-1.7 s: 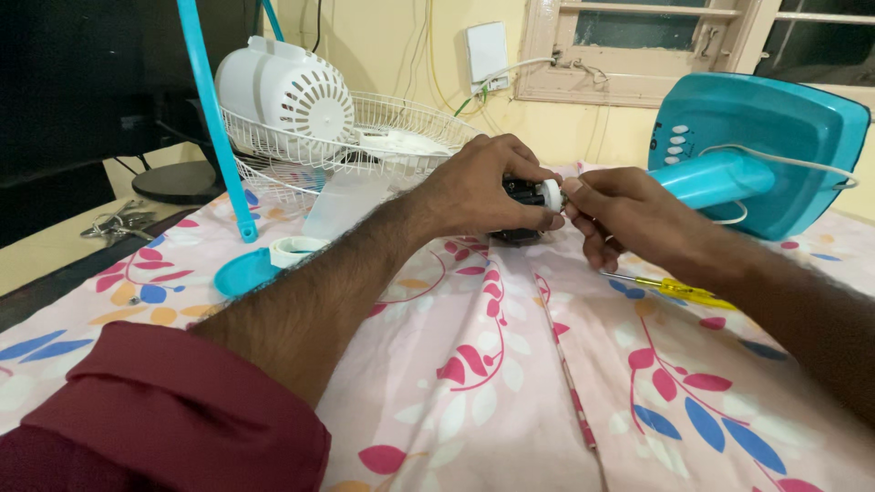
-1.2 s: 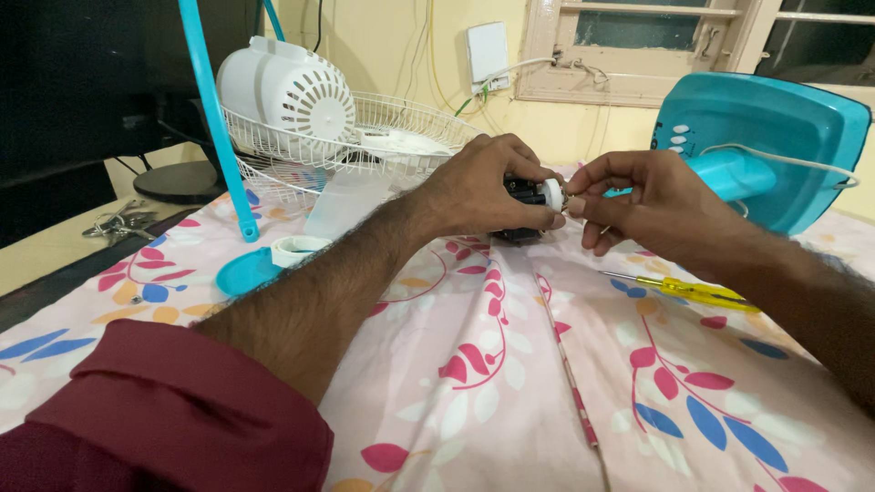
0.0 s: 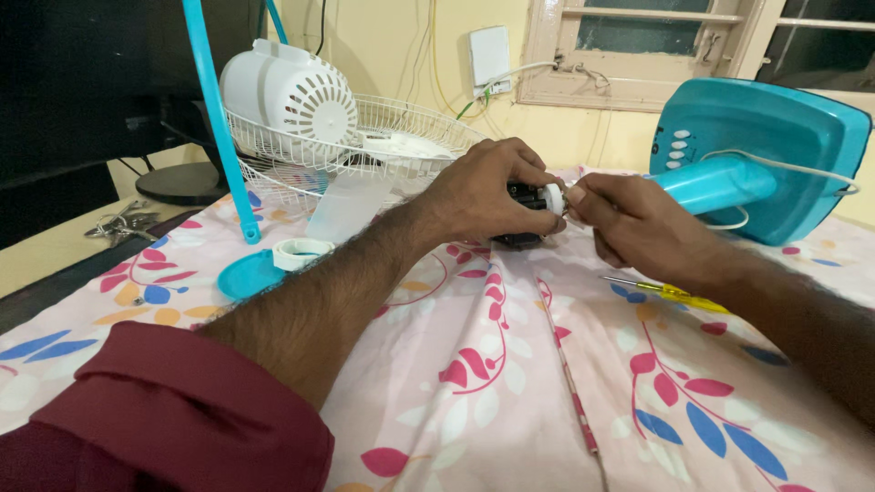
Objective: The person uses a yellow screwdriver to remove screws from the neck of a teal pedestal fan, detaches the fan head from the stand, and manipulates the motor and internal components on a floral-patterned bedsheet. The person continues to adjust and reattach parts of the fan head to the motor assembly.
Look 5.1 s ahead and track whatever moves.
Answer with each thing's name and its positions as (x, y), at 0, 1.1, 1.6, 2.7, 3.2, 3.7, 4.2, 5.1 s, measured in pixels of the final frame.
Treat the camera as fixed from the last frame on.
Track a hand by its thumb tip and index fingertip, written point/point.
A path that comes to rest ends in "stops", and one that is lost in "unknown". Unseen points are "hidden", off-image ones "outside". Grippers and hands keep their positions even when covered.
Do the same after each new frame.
yellow screwdriver: (675, 292) (675, 292) (670, 268) (655, 204) (653, 189) (654, 199) (646, 204) (647, 208)
left hand: (553, 231)/(548, 190) (564, 233)/(547, 198) (554, 244)/(542, 195) (577, 218)/(556, 192) (577, 224)/(558, 198) (577, 232)/(577, 166) (574, 232)/(562, 193) (576, 240)/(579, 197)
right hand: (572, 195)/(583, 232) (578, 183)/(581, 217) (664, 277)/(668, 269) (629, 213)/(627, 203) (640, 196)/(635, 184) (626, 205)/(643, 197) (619, 217)/(635, 206) (627, 226)/(642, 217)

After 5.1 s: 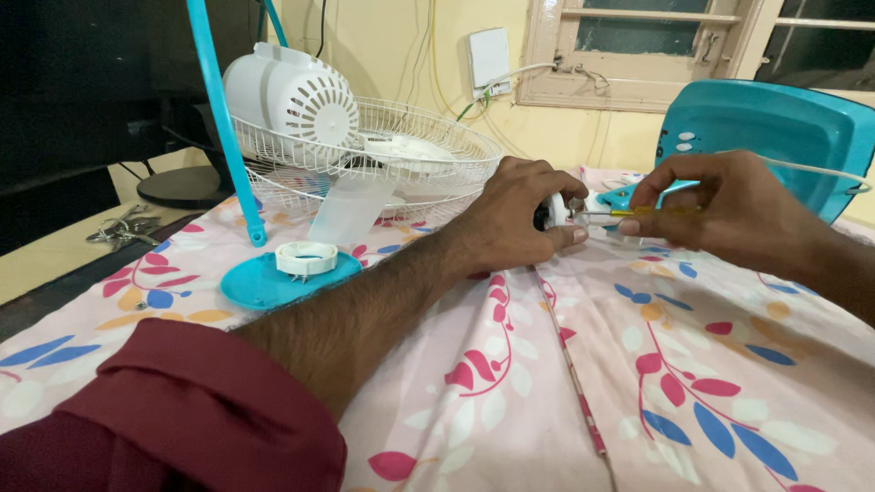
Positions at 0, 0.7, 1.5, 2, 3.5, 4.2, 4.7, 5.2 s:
yellow screwdriver: (648, 212) (646, 205) (646, 204) (638, 214) (637, 225) (636, 201) (637, 217) (603, 201)
left hand: (578, 243)/(581, 200) (577, 229)/(560, 192) (575, 225)/(564, 199) (567, 231)/(552, 198) (567, 232)/(556, 196) (582, 251)/(581, 216) (570, 253)/(577, 195) (570, 255)/(570, 153)
right hand: (628, 230)/(643, 220) (620, 224)/(639, 208) (622, 220)/(634, 205) (611, 228)/(617, 223) (617, 240)/(621, 239) (625, 217)/(619, 204) (617, 228)/(624, 218) (582, 193)/(580, 231)

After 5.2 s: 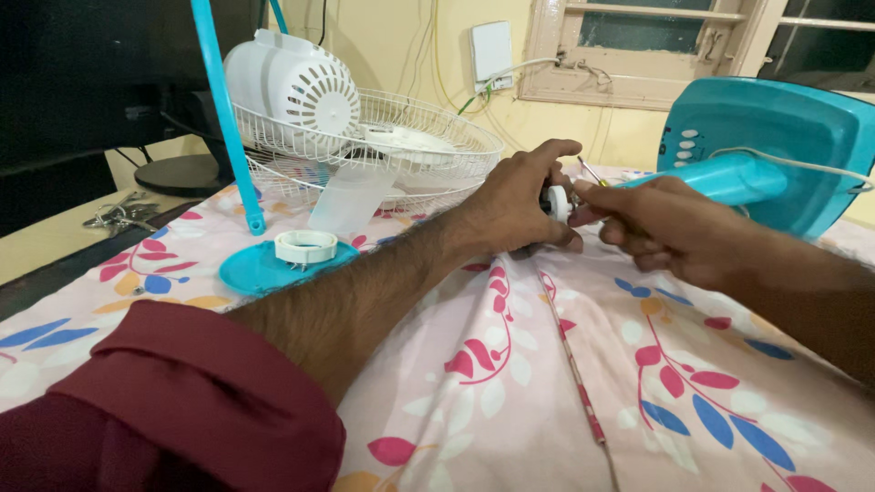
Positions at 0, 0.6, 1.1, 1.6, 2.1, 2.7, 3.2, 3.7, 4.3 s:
yellow screwdriver: (611, 195) (621, 207) (616, 198) (617, 202) (615, 204) (642, 196) stops
left hand: (575, 250)/(577, 147) (581, 247)/(583, 175) (572, 226)/(581, 190) (575, 232)/(568, 186) (578, 227)/(592, 176) (579, 230)/(572, 157) stops
right hand: (588, 188)/(585, 226) (584, 184)/(592, 203) (577, 179)/(581, 196) (579, 182)/(582, 198) (574, 182)/(577, 207) (632, 204)/(626, 195) (630, 209)/(627, 199) (632, 207)/(625, 192) (630, 200)/(620, 196)

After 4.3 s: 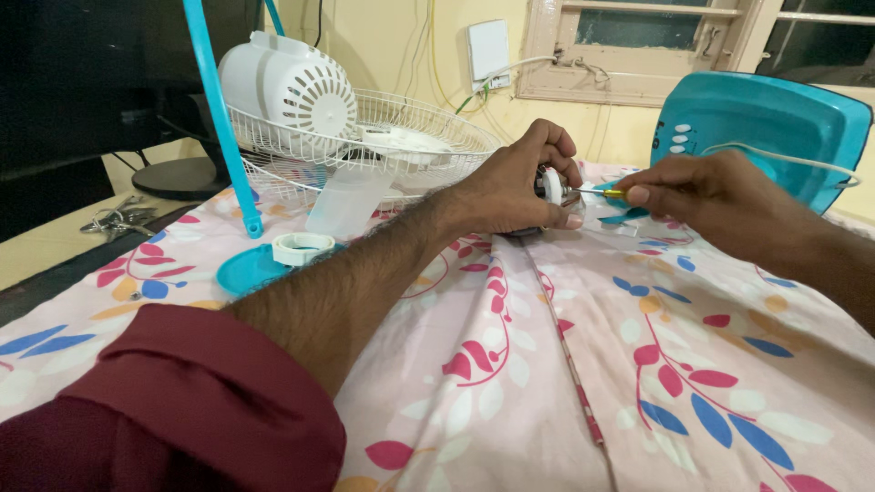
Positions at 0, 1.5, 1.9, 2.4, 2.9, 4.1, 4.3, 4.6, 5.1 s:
right hand: (628, 197)/(617, 192) (626, 194)/(629, 189) (614, 218)/(628, 203) (628, 192)/(626, 197) (620, 200)/(633, 191) (610, 192)/(607, 185) (606, 191)/(614, 199) (599, 190)/(609, 214) (601, 199)/(607, 186)

